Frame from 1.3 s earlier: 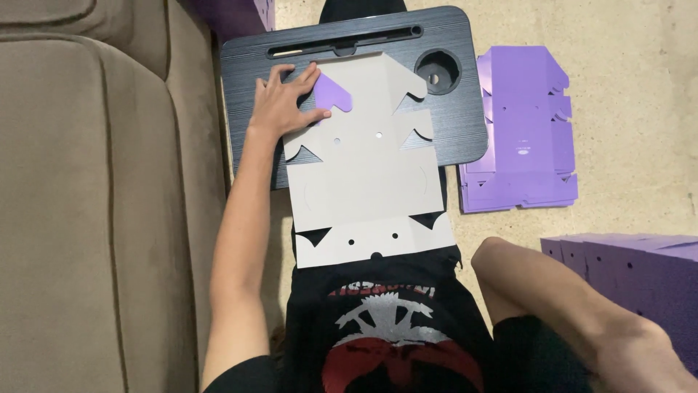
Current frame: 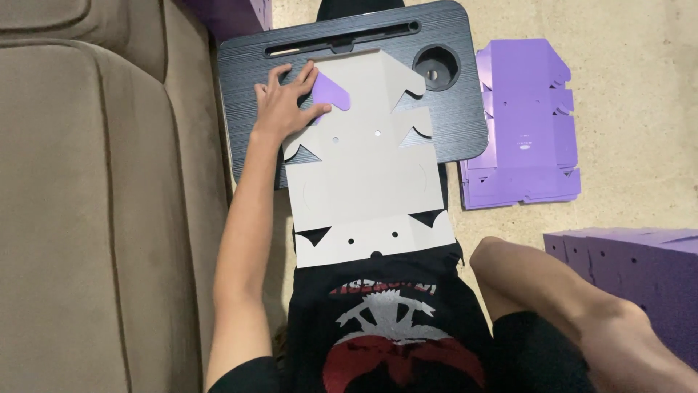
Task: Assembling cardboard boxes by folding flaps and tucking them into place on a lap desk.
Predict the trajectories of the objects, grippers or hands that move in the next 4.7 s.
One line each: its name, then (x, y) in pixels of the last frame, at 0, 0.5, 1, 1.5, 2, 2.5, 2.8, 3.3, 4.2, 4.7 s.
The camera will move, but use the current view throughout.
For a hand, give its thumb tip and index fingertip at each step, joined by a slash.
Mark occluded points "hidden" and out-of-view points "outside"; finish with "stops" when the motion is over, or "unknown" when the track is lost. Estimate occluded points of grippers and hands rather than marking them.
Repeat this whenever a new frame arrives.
white and purple cardboard box blank: (364, 162) (365, 163) (364, 162) (364, 162) (361, 163) (359, 160) (360, 161) (358, 160) (353, 148) (359, 141)
left hand: (331, 109)/(315, 71) (330, 114)/(314, 71) (332, 119)/(314, 69) (332, 114)/(314, 68) (332, 121)/(311, 66) (313, 105)/(305, 76) (324, 114)/(304, 74) (304, 102)/(292, 73) (288, 98)/(284, 79) (286, 95)/(300, 104)

